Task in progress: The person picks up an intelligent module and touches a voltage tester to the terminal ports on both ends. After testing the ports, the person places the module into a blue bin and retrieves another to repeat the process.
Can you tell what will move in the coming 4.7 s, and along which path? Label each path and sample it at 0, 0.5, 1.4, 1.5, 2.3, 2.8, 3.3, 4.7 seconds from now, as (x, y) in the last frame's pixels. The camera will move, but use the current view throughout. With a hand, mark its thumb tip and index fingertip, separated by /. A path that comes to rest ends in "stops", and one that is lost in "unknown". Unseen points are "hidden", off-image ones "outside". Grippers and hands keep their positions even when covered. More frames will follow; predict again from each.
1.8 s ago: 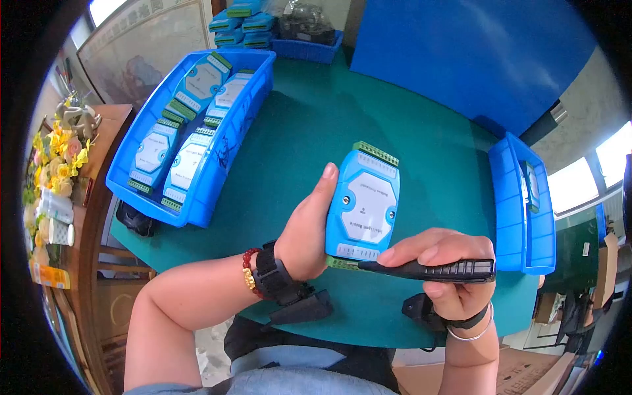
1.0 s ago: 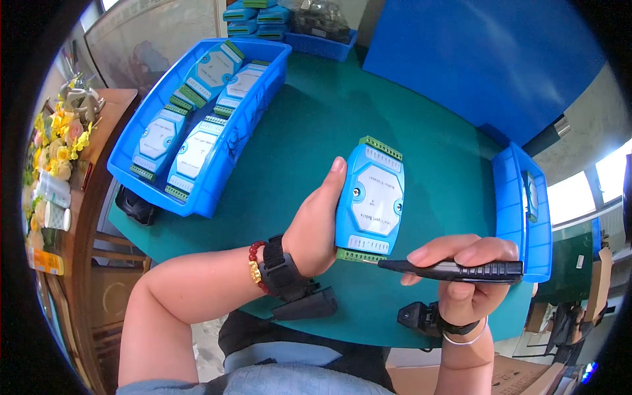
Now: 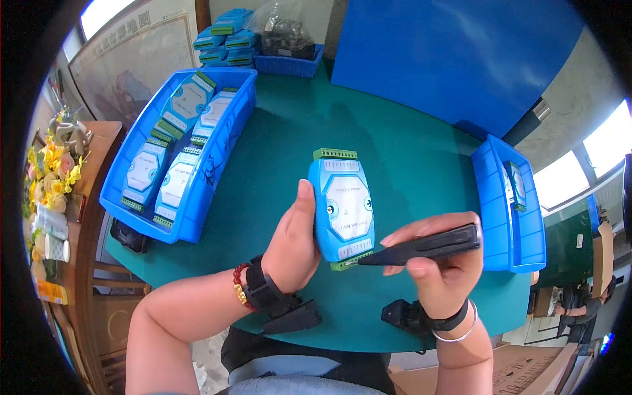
blue intelligent module: (343, 207) (346, 216) (343, 218) (341, 214) (333, 185) (341, 186) (338, 182) (339, 181)
black voltage tester pen: (420, 248) (405, 276) (401, 257) (403, 255) (463, 236) (450, 249) (463, 238) (446, 239)
left hand: (298, 179)/(349, 184) (308, 179)/(355, 192) (311, 183)/(354, 196) (308, 179)/(351, 191) (282, 157)/(347, 176) (294, 163)/(347, 173) (297, 163)/(343, 168) (306, 169)/(343, 168)
right hand: (402, 267)/(429, 230) (402, 299)/(403, 263) (397, 277)/(394, 249) (398, 273)/(395, 247) (485, 253)/(474, 219) (430, 262)/(449, 237) (461, 255)/(468, 222) (438, 256)/(447, 227)

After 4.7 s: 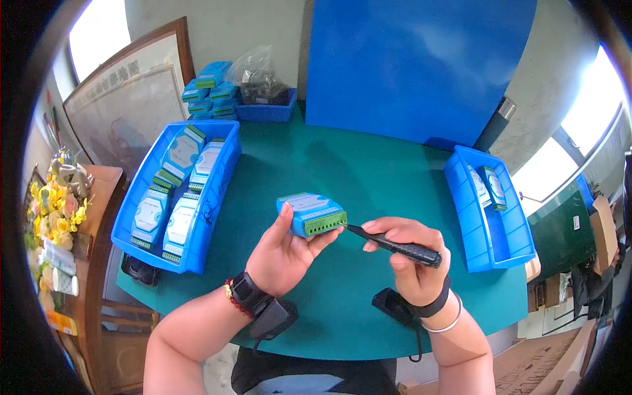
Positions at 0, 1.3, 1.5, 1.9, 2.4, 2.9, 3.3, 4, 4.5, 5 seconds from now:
black voltage tester pen: (393, 245) (391, 247) (397, 237) (390, 252) (382, 258) (401, 231) (398, 223) (399, 235) (388, 243) (390, 239)
left hand: (283, 204)/(314, 200) (285, 204)/(316, 201) (285, 205)/(318, 202) (288, 207)/(319, 204) (289, 206)/(319, 204) (285, 205)/(316, 204) (286, 207)/(319, 204) (290, 209)/(318, 206) (290, 210)/(318, 207) (296, 211)/(321, 210)
right hand: (387, 259)/(393, 235) (378, 263)/(391, 237) (404, 249)/(406, 223) (375, 267)/(386, 241) (364, 274)/(377, 246) (418, 232)/(411, 215) (418, 218)/(410, 198) (412, 236)/(407, 221) (385, 251)/(393, 228) (387, 244)/(393, 223)

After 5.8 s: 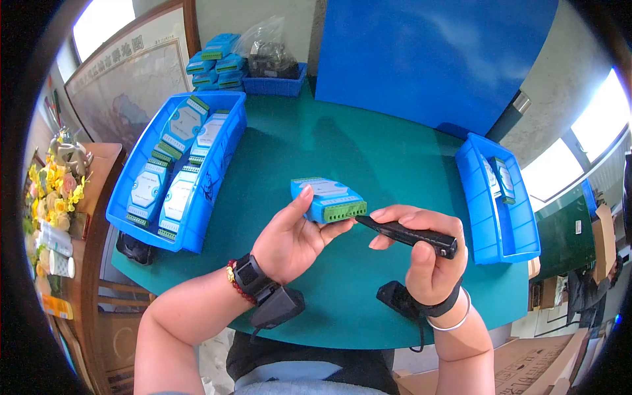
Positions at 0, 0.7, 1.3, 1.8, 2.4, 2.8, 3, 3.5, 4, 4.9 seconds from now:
blue intelligent module: (328, 197) (327, 197) (327, 197) (328, 198) (327, 196) (327, 195) (327, 194) (325, 193) (320, 191) (303, 173)
black voltage tester pen: (405, 233) (399, 244) (408, 231) (400, 245) (409, 229) (395, 247) (393, 248) (405, 227) (382, 251) (377, 228)
right hand: (416, 248)/(408, 217) (404, 269)/(400, 228) (423, 250)/(413, 217) (404, 264)/(400, 231) (442, 248)/(420, 212) (402, 274)/(396, 234) (395, 274)/(391, 237) (438, 246)/(415, 213) (384, 282)/(375, 242) (401, 188)/(381, 201)

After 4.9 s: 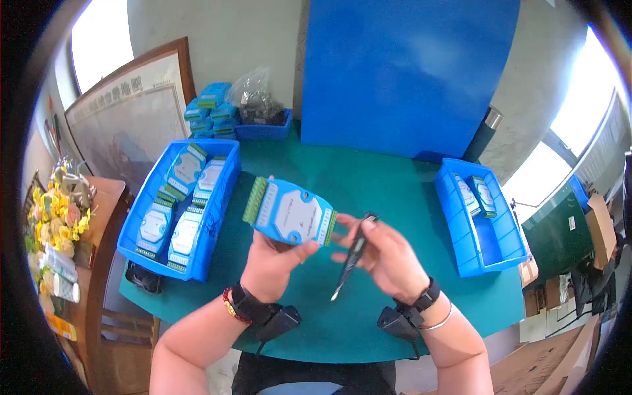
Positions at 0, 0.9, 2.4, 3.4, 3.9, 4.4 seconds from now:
blue intelligent module: (290, 212) (324, 261) (294, 241) (300, 243) (305, 249) hidden
black voltage tester pen: (354, 253) (361, 253) (353, 275) (350, 284) stops
left hand: (314, 243)/(290, 199) (297, 223)/(337, 237) (252, 216)/(302, 215) (264, 215)/(308, 217) (270, 218)/(316, 222) unknown
right hand: (372, 218)/(356, 231) (374, 223)/(358, 238) (358, 275)/(360, 261) (343, 295)/(347, 276) (354, 308)/(351, 287) (346, 300)/(346, 279)

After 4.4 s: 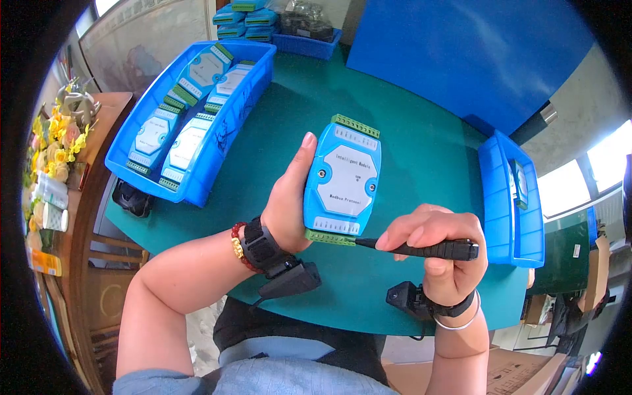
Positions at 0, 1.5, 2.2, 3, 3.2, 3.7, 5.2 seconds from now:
blue intelligent module: hidden (335, 173) (340, 176) (343, 182) (344, 182) (349, 187) (342, 178)
black voltage tester pen: (416, 248) (416, 254) (427, 261) (405, 247) (409, 254) (398, 281) (400, 245)
right hand: (414, 270)/(413, 238) (427, 278)/(433, 238) (405, 304)/(441, 241) (407, 258)/(414, 235) (411, 267)/(420, 240) (389, 306)/(399, 276) (401, 255)/(410, 227)

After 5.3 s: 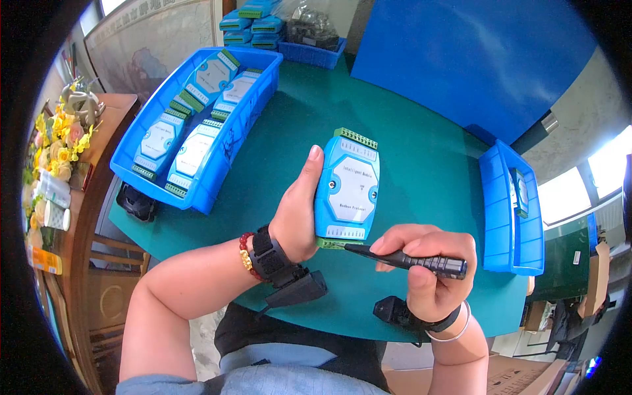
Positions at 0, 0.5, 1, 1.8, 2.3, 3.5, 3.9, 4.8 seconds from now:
blue intelligent module: (348, 189) (353, 195) (352, 194) (352, 194) (341, 162) (349, 169) stops
black voltage tester pen: (405, 260) (401, 282) (405, 266) (402, 271) (468, 211) (455, 222) (454, 216) (453, 227)
left hand: (316, 148)/(363, 160) (323, 151)/(371, 167) (320, 152)/(368, 165) (317, 154)/(366, 166) (316, 130)/(343, 141) (312, 137)/(353, 159) (316, 141)/(355, 159) (316, 141)/(357, 163)
right hand: (405, 273)/(415, 244) (394, 322)/(398, 282) (401, 285)/(408, 260) (385, 317)/(414, 251) (522, 219)/(497, 194) (475, 246)/(480, 210) (483, 237)/(480, 204) (467, 250)/(475, 214)

